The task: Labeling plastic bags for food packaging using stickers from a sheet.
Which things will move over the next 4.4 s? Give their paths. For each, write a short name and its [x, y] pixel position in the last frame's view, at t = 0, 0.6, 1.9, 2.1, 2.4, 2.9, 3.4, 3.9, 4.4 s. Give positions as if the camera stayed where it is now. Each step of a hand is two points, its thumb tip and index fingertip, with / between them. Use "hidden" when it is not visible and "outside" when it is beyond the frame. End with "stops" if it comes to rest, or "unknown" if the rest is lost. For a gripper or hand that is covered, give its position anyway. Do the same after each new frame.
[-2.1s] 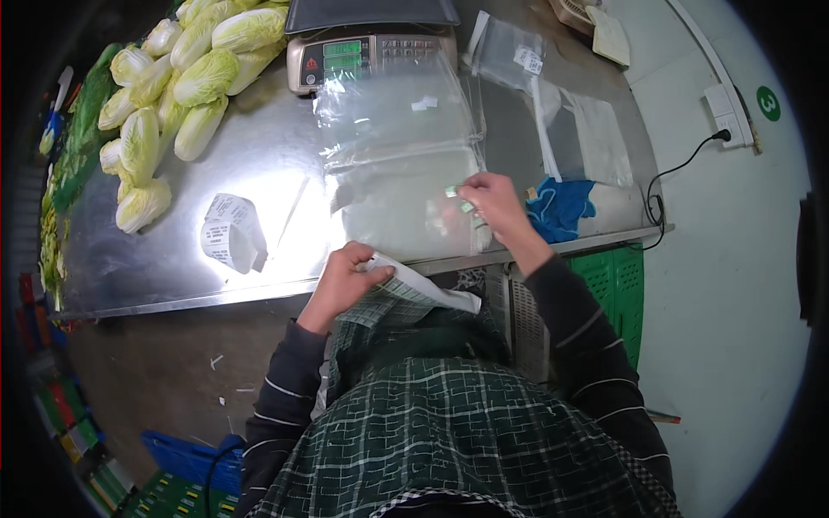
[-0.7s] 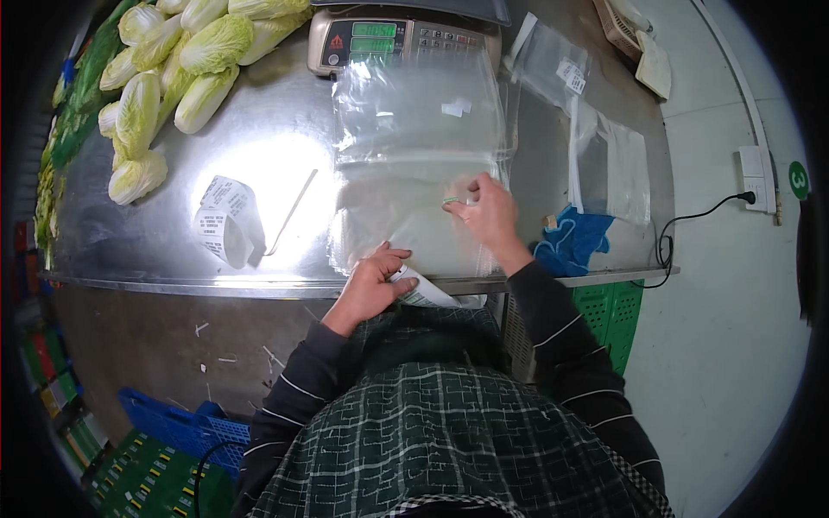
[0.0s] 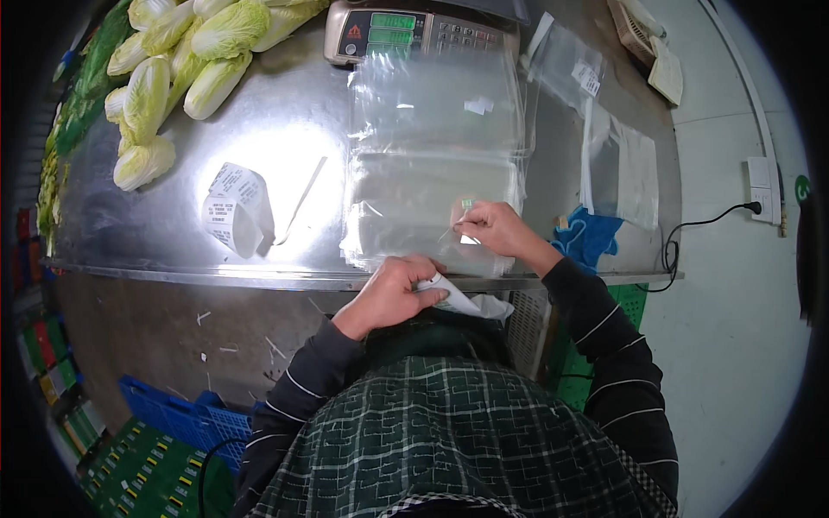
sheet of green stickers: [459, 302] [446, 290] [470, 292] [462, 301] [442, 271] [435, 268] [426, 271] [431, 278] [424, 301]
clear plastic bag: hidden [431, 216] [435, 215] [442, 183] [451, 101] stops
left hand: [442, 300]/[439, 289] [433, 264]/[430, 258] [450, 275]/[441, 265] [437, 273]/[432, 264] [383, 219]/[384, 225] [352, 217]/[354, 209] [333, 216]/[332, 204] [360, 219]/[357, 217] [392, 262]/[390, 256]
right hand: [458, 232]/[461, 229] [495, 157]/[503, 148] [470, 230]/[475, 229] [512, 167]/[516, 171] [505, 257]/[505, 224] [520, 257]/[522, 245] [511, 269]/[509, 267] [494, 270]/[492, 260] [474, 204]/[486, 203]

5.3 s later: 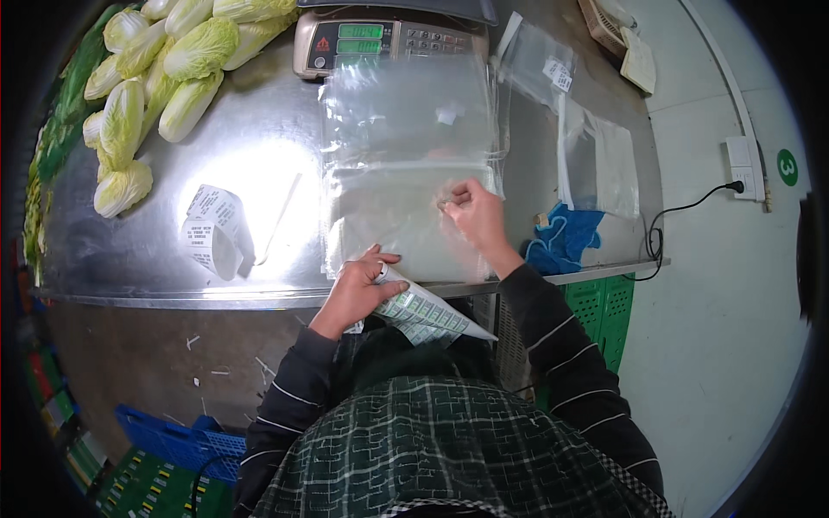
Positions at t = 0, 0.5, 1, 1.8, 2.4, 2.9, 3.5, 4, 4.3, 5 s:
sheet of green stickers: [425, 313] [429, 319] [433, 309] [431, 308] [450, 333] [445, 293] [423, 288] [425, 303] [424, 296] [413, 319]
clear plastic bag: [409, 223] [410, 224] [403, 114] hidden hidden hidden hidden hidden hidden hidden
clear plastic bag: hidden hidden hidden [410, 220] [411, 222] [411, 226] [413, 115] stops
left hand: [403, 288]/[395, 279] [419, 306]/[418, 299] [417, 285]/[409, 272] [411, 281]/[405, 271] [422, 314]/[425, 307] [416, 274]/[414, 265] [386, 262]/[388, 255] [373, 259]/[370, 252] [383, 261]/[381, 254] [384, 274]/[382, 273]
right hand: [443, 204]/[460, 193] [437, 239]/[437, 235] [492, 145]/[495, 143] [474, 161]/[472, 158] [433, 238]/[437, 234] [432, 226]/[435, 229] [478, 259]/[472, 239] [475, 286]/[475, 274] [458, 278]/[456, 263] [450, 218]/[457, 216]

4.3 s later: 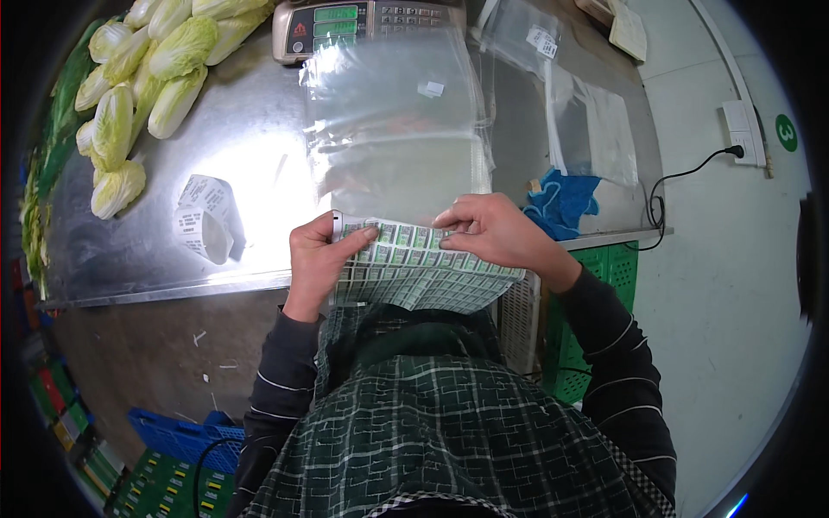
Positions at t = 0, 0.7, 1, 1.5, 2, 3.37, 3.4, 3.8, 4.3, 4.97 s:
sheet of green stickers: [414, 265] [406, 293] [393, 299] [397, 289] [396, 292] [404, 286] [404, 283] [407, 273] [408, 278] [421, 273]
clear plastic bag: hidden hidden hidden hidden hidden [395, 194] [395, 194] [395, 194] [399, 198] [387, 93]
left hand: [371, 232]/[368, 225] [375, 248]/[373, 247] [390, 272]/[387, 261] [399, 260]/[393, 243] [410, 273]/[405, 263] [404, 258]/[398, 234] [404, 258]/[398, 235] [402, 254]/[397, 239] [404, 264]/[402, 250] [396, 232]/[393, 220]
right hand: [449, 246]/[446, 230] [440, 188]/[448, 186] [430, 220]/[443, 207] [431, 176]/[449, 160] [427, 214]/[428, 209] [441, 160]/[443, 154] [441, 157]/[443, 147] [445, 181]/[456, 149] [422, 222]/[423, 203] [487, 70]/[483, 77]

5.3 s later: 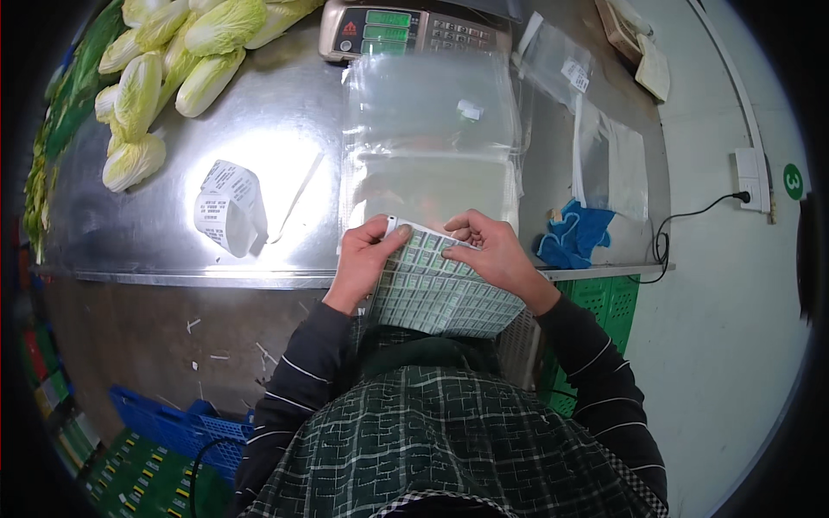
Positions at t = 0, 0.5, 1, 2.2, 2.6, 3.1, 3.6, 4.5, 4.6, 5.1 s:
sheet of green stickers: [435, 285] [440, 296] [438, 300] [435, 291] [434, 290] [433, 294] [435, 290] [439, 292] [459, 299] [483, 291]
left hand: [407, 227]/[408, 237] [420, 237]/[414, 249] [426, 256]/[408, 260] [433, 267]/[405, 270] [429, 269]/[402, 272] [427, 268]/[401, 269] [429, 269]/[405, 272] [427, 259]/[412, 259] [440, 285]/[420, 283] [464, 297]/[452, 293]
right hand: [448, 254]/[450, 230] [437, 245]/[439, 233] [467, 197]/[483, 194] [493, 170]/[488, 174] [467, 206]/[490, 184] [546, 106]/[541, 107] [444, 243]/[456, 218] [454, 235]/[465, 210] [449, 235]/[455, 224] [457, 219]/[457, 218]

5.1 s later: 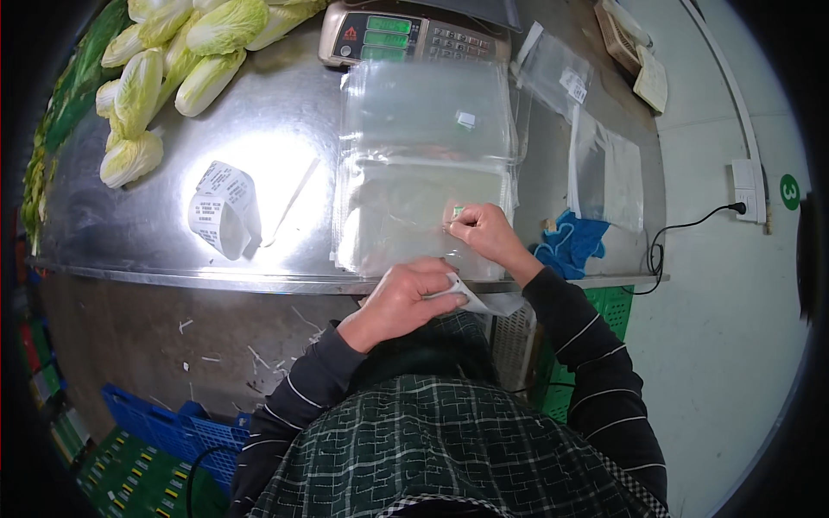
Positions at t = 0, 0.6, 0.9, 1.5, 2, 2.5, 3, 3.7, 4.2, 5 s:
sheet of green stickers: [477, 300] [445, 296] [439, 300] [455, 322] [354, 259] [245, 185] [251, 183] stops
stack of clear bags with white sealing strips: [606, 171] hidden hidden hidden [628, 184] [606, 170] [686, 180] [684, 201] [675, 210] [666, 225]
clear plastic bag: [422, 218] [425, 110] [425, 110] [425, 110] hidden hidden hidden hidden hidden hidden
left hand: [458, 306]/[446, 302] [430, 262]/[426, 254] [427, 267]/[405, 269] [435, 309]/[429, 297] [274, 207]/[273, 207] [361, 154]/[349, 133] [583, 159]/[560, 113] [572, 170]/[568, 176] [501, 162]/[509, 152] [420, 149]/[428, 160]
right hand: [452, 227]/[453, 227] [449, 209]/[450, 208] [438, 244]/[442, 235] [446, 236]/[449, 234] [628, 223]/[622, 234] [605, 202]/[597, 206] [669, 238]/[672, 230] [666, 223]/[672, 201] [666, 212]/[667, 202] [646, 216]/[646, 209]

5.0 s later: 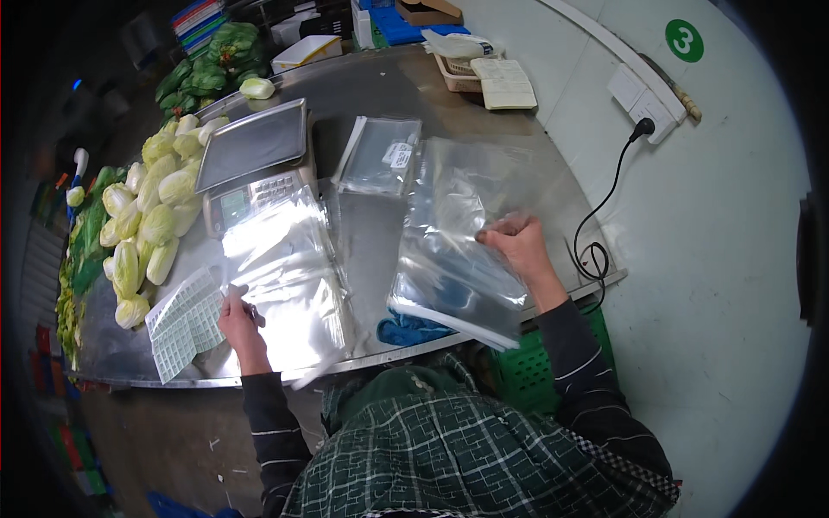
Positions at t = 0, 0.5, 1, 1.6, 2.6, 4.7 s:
stack of clear bags with white sealing strips: [466, 240] [441, 247] [434, 275] [444, 259] [421, 240] [237, 427]
left hand: [232, 286]/[245, 290] [324, 250]/[341, 257] [374, 259]/[391, 266] [376, 264]/[380, 263] [377, 319]/[374, 277] [199, 439]/[207, 432]
right hand: [482, 238]/[487, 230] [482, 234]/[480, 232] [480, 252]/[482, 256] [496, 250]/[497, 244] [484, 254]/[474, 235] [221, 341]/[232, 352]

